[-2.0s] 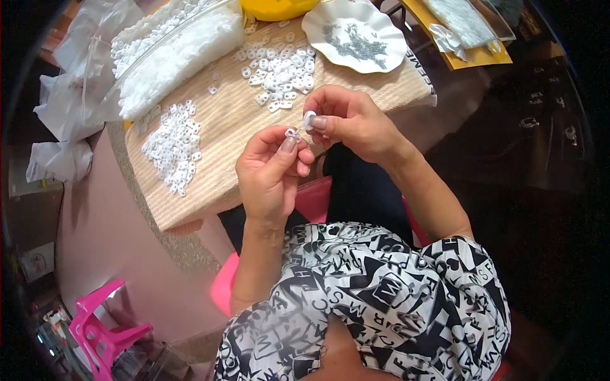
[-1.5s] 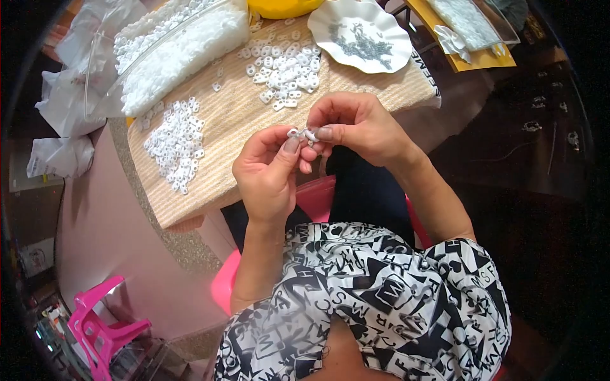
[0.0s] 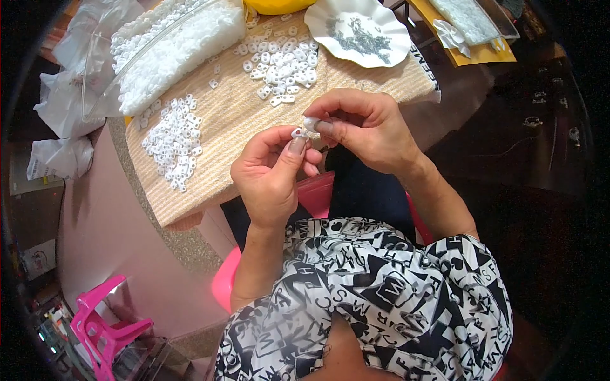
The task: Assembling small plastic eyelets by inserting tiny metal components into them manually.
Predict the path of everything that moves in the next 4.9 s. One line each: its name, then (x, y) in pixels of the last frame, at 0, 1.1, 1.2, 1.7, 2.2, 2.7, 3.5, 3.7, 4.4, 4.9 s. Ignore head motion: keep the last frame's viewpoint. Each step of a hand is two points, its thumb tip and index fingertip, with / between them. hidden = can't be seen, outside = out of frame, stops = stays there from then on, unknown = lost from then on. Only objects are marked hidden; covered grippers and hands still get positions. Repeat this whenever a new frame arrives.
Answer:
white plastic eyelet insert: (299, 133) (305, 151) (305, 152) (306, 152) (303, 141) (303, 146) hidden hidden hidden hidden
white plastic eyelet shell: (311, 125) (307, 142) (307, 142) (307, 147) (304, 133) (304, 138) hidden hidden hidden hidden
left hand: (298, 139)/(298, 128) (311, 157)/(301, 130) (312, 158)/(302, 131) (314, 157)/(302, 137) (291, 148)/(293, 119) (289, 145)/(293, 124) (260, 127)/(254, 112) (258, 118)/(249, 108) (251, 107)/(248, 98) (255, 107)/(249, 99)
right hand: (321, 129)/(311, 118) (316, 142)/(309, 136) (316, 143)/(309, 136) (313, 148)/(310, 145) (314, 129)/(299, 127) (315, 135)/(301, 131) outside (388, 25)/(381, 18) (382, 28)/(375, 23) (377, 31)/(372, 25)

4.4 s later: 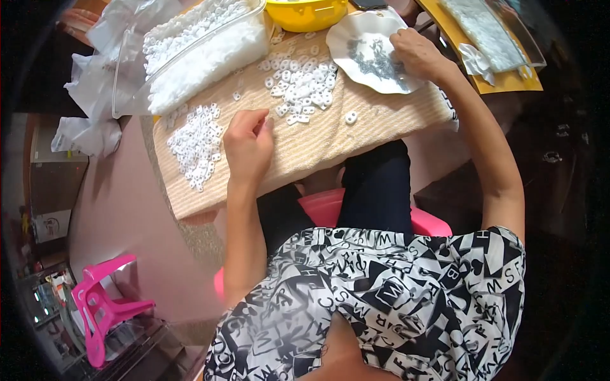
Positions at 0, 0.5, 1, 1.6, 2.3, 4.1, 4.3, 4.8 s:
white plastic eyelet insert: hidden hidden (300, 164) (317, 173) (320, 176) (320, 174) (317, 175) (298, 157)
tiny metal spring: hidden hidden (314, 164) (324, 168) (326, 175) hidden hidden hidden
left hand: (269, 123)/(267, 114) (273, 124)/(268, 116) (295, 171)/(296, 152) (313, 179)/(310, 165) (317, 181)/(314, 171) (318, 177)/(315, 171) (316, 178)/(312, 177) (295, 162)/(292, 150)
right hand: (405, 51)/(399, 46) (396, 57)/(391, 50) (320, 158)/(317, 159) (332, 166)/(330, 152) (332, 172)/(331, 161) (328, 173)/(329, 172) (325, 174)/(326, 174) (341, 143)/(334, 137)

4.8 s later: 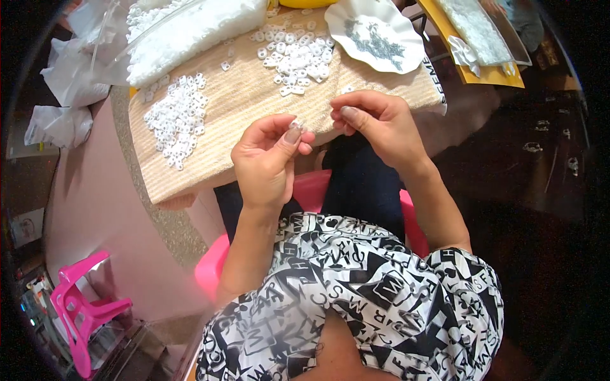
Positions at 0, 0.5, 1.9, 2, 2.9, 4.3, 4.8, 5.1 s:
white plastic eyelet insert: (296, 126) (257, 114) (312, 137) (313, 138) (317, 142) (321, 164) (319, 148) (318, 140)
white plastic eyelet shell: hidden hidden (330, 122) (329, 124) (328, 132) (326, 156) (323, 142) (321, 134)
left hand: (294, 130)/(290, 119) (254, 119)/(251, 110) (306, 141)/(307, 128) (307, 142)/(308, 129) (312, 145)/(312, 135) (328, 169)/(322, 150) (326, 158)/(318, 144) (315, 150)/(312, 124)
right hand: (343, 113)/(334, 107) (324, 47)/(316, 45) (339, 125)/(330, 117) (338, 126)/(329, 119) (339, 135)/(330, 130) (332, 154)/(330, 157) (327, 148)/(325, 155) (330, 137)/(317, 130)

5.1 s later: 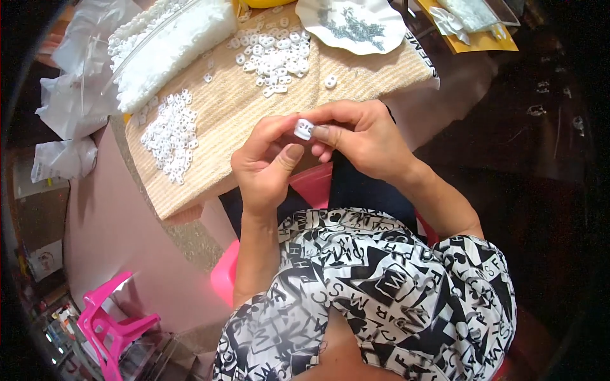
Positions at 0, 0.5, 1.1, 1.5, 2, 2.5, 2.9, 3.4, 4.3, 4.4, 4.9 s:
left hand: (301, 145)/(294, 120) (291, 146)/(292, 127) (280, 139)/(282, 114) (274, 129)/(268, 116) (301, 127)/(296, 116) (303, 107)/(307, 96) (294, 93)/(295, 78) (262, 86)/(262, 71) (262, 81)/(264, 72) (254, 84)/(252, 73) (252, 112)/(248, 107)
right hand: (313, 129)/(300, 125) (309, 140)/(298, 134) (310, 124)/(300, 116) outside (387, 30)/(379, 18) (371, 42)/(374, 25) (361, 22)/(366, 11) (357, 19)/(353, 14) (360, 15)/(356, 13) (363, 18)/(359, 18) (367, 5)/outside

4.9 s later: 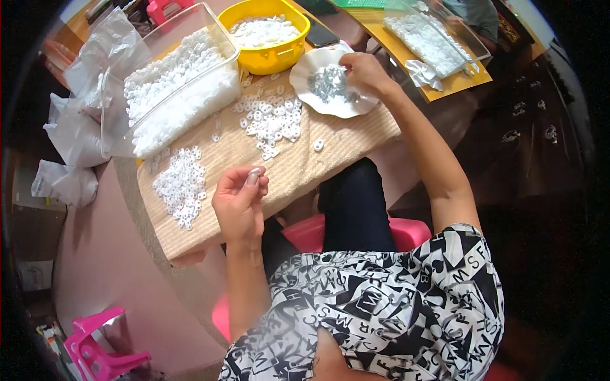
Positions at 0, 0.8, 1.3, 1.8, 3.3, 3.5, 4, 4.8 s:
white plastic eyelet insert: (255, 171) (267, 180) (237, 126) (237, 139) (249, 144) stops
left hand: (254, 175)/(251, 170) (264, 183)/(263, 174) (236, 131)/(237, 124) (234, 144)/(234, 137) (246, 146)/(246, 141) stops
right hand: (349, 70)/(342, 65) (349, 81)/(340, 78) (348, 81)/(339, 72) (343, 78)/(339, 76) (331, 80)/(331, 78) (335, 83)/(333, 79) (342, 76)/(342, 75) (333, 71)/(333, 72)

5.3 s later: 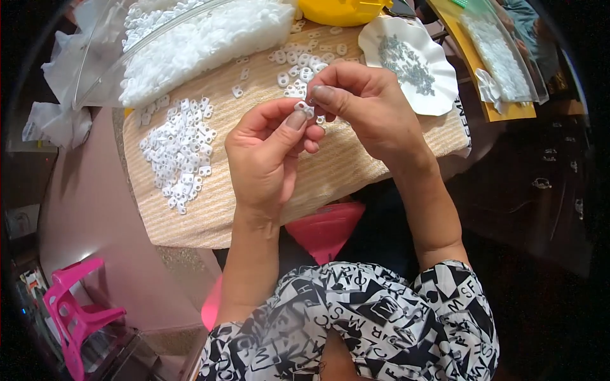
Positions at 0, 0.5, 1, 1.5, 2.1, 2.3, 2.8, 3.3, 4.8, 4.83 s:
white plastic eyelet insert: (304, 110) (301, 109) (296, 112) (290, 106) (235, 97) (227, 99) hidden hidden (295, 116) (297, 116)
left hand: (296, 115)/(300, 102) (294, 114)/(297, 103) (296, 117)/(298, 111) (287, 109)/(288, 102) (233, 104)/(230, 96) (226, 106)/(223, 98) unknown
right hand: (316, 92)/(310, 95) (312, 94)/(307, 101) (305, 104)/(306, 107) (316, 92)/(308, 85) (329, 73)/(324, 67) (329, 71)/(324, 66) (300, 99)/(304, 90) (303, 84)/(291, 75) (305, 103)/(298, 103) (304, 102)/(298, 103)

